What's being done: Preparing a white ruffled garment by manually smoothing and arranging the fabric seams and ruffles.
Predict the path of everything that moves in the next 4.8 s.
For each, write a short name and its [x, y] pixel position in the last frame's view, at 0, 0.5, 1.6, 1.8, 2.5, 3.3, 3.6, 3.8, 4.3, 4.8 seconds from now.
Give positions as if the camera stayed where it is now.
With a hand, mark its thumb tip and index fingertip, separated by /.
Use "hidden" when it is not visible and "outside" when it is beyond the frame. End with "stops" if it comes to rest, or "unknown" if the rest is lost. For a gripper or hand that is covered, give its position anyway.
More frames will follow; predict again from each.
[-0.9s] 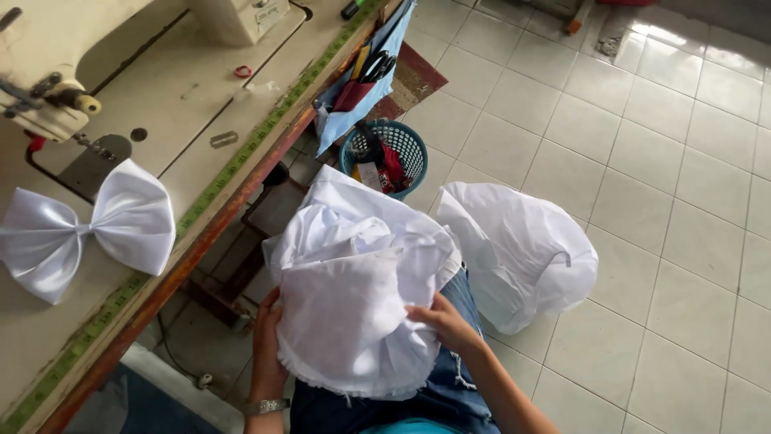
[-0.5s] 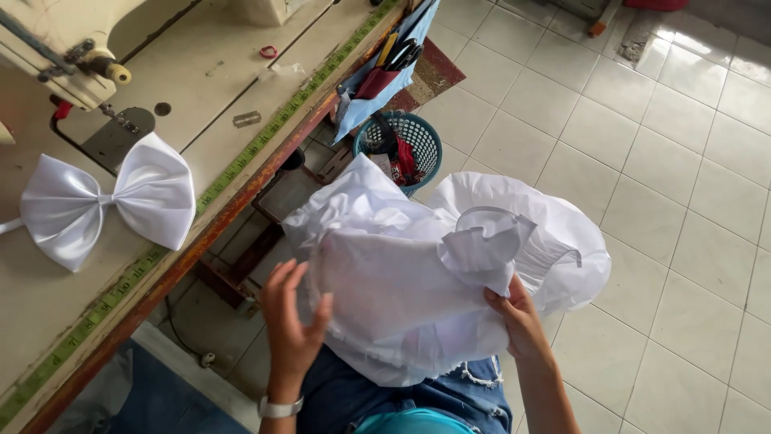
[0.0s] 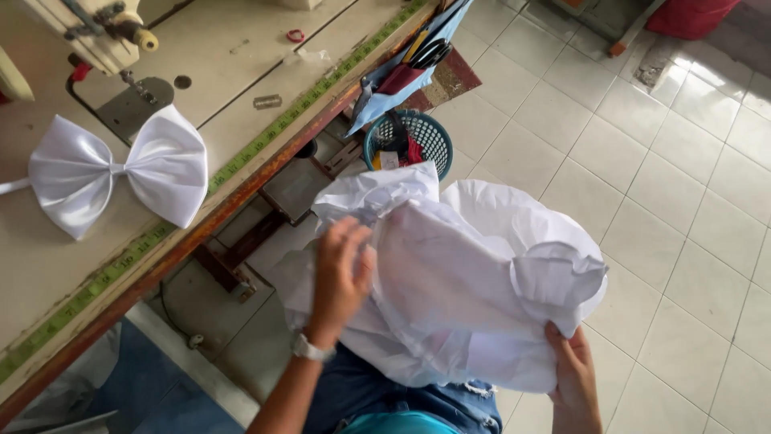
white ruffled garment: [434, 283] [399, 283] [378, 293] [376, 298] [418, 285] [387, 244] [376, 266] [386, 262] [388, 243] [370, 246]
left hand: [369, 249]/[367, 229] [320, 322]/[334, 316] [385, 359]/[390, 362] [404, 374]/[406, 344] [412, 233]/[407, 228] [497, 378]/[490, 365] [430, 272]/[433, 226] [419, 247]/[411, 242] [356, 238]/[357, 230] [384, 347]/[378, 329]
right hand: [551, 327]/[548, 304] [459, 424]/[444, 412] [410, 297]/[429, 272] [426, 297]/[431, 294] [507, 281]/[502, 269] [442, 224]/[421, 206] [450, 268]/[421, 245] [470, 252]/[470, 231] [554, 220]/[529, 230] [466, 277]/[447, 232]

